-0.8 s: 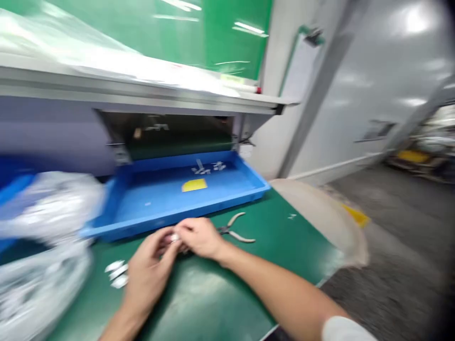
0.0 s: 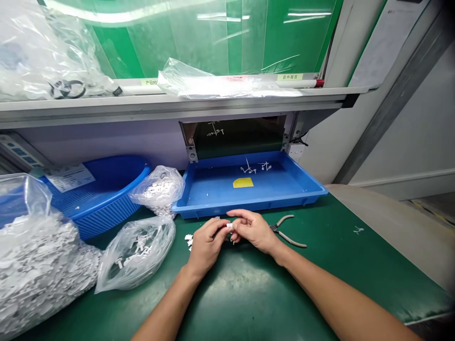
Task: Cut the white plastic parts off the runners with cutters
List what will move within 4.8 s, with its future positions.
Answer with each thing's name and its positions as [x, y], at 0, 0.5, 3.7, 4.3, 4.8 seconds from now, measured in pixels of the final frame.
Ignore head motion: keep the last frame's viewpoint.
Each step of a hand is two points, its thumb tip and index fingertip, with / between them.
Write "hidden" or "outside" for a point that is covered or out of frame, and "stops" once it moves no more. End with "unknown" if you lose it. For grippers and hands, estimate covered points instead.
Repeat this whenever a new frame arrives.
left hand: [228, 228]/[231, 226] [234, 233]/[235, 236] [235, 224]/[229, 226] [226, 229]/[226, 236] [225, 234]/[226, 237]
right hand: [232, 226]/[227, 218] [235, 234]/[228, 230] [224, 227]/[222, 221] [227, 232]/[221, 226] [226, 232]/[222, 228]

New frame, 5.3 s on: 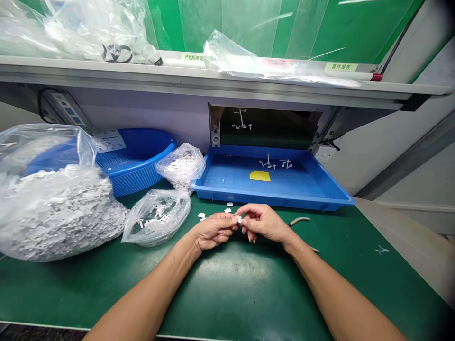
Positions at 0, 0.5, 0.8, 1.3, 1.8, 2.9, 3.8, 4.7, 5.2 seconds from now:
small white plastic part: [240, 220] [232, 202] [207, 208] hidden hidden hidden hidden hidden hidden
small white plastic part: hidden [234, 224] [234, 224] [233, 213] [238, 207] [241, 214] [240, 209] [215, 199] hidden
left hand: [241, 221]/[240, 226] [235, 203]/[234, 204] [215, 193]/[213, 199] [233, 203]/[234, 214] [241, 209]/[241, 214] [241, 213]/[239, 219] [240, 206]/[238, 207] [219, 193]/[218, 197] [221, 196]/[221, 199]
right hand: [242, 222]/[236, 218] [241, 212]/[236, 206] [237, 219]/[232, 214] [240, 214]/[234, 213] [242, 208]/[240, 205] [245, 213]/[239, 212] [241, 208]/[239, 206] [244, 208]/[240, 204] [232, 208]/[232, 210]

